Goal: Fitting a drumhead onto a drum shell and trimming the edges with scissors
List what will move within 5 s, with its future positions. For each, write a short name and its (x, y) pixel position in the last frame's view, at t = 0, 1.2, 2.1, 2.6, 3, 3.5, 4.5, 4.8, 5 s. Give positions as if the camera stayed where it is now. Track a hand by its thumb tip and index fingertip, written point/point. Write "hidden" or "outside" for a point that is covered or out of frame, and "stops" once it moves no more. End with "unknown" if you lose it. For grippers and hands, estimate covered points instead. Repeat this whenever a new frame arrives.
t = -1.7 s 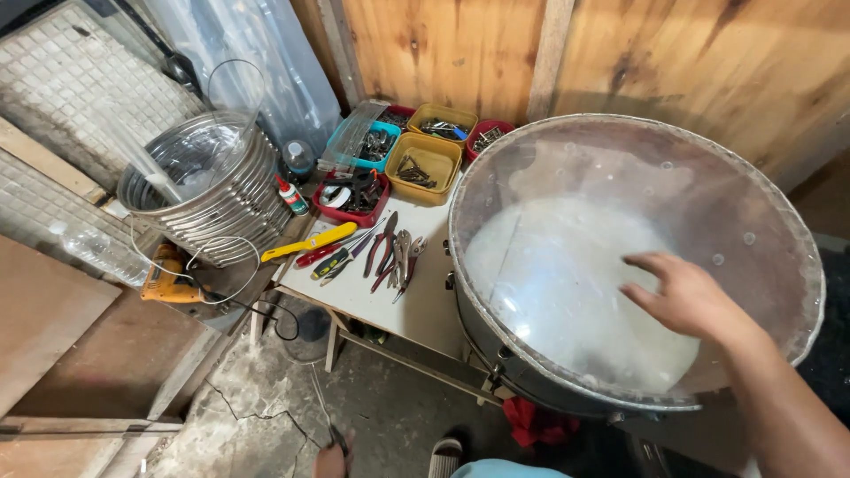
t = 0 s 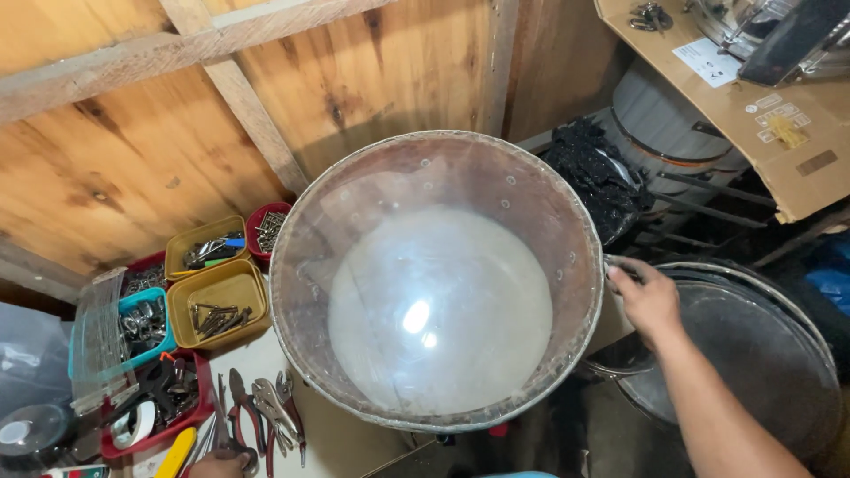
drum shell with clear drumhead: (436, 281) (444, 277) (461, 278) (461, 280) (469, 281) stops
dark blue-handled scissors: (223, 428) (239, 446) stops
left hand: (256, 452)/(242, 452) (264, 317)/(262, 327) (378, 396)/(326, 390) (293, 332)/(279, 342) (351, 380)/(312, 380) (387, 393)/(310, 391) (382, 395)/(311, 386) stops
right hand: (608, 270)/(612, 265) (555, 169)/(544, 181) (596, 355)/(583, 312) (573, 442)/(559, 405) (594, 345)/(578, 303) (583, 367)/(570, 331) (590, 367)/(583, 316) (607, 354)/(600, 309) (614, 341)/(609, 297)

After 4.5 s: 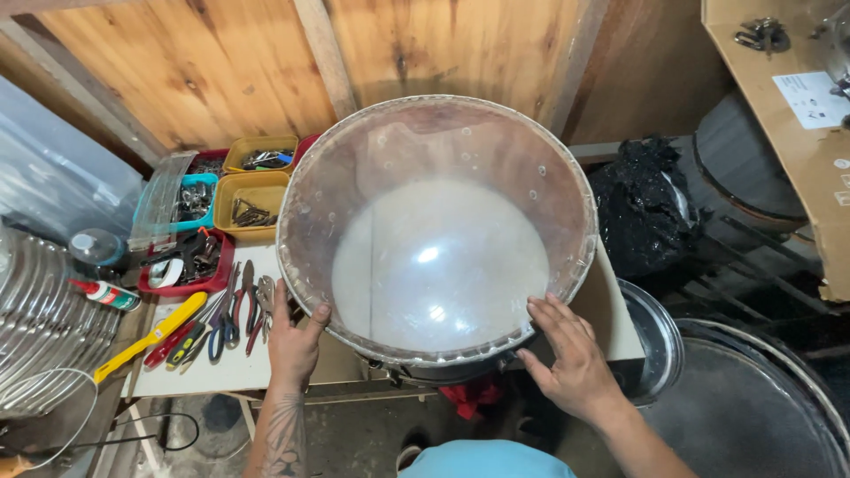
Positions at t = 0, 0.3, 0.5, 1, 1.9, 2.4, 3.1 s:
left hand: (326, 305)/(277, 279) (323, 306)/(275, 280) (321, 305)/(275, 280) (322, 306)/(275, 280) (322, 306)/(277, 281) (317, 308)/(280, 283) (311, 319)/(303, 302)
right hand: (523, 355)/(531, 304) (541, 347)/(547, 301) (554, 338)/(563, 295) (552, 352)/(554, 302) (548, 362)/(557, 300) (553, 376)/(561, 338) (549, 390)/(549, 378)

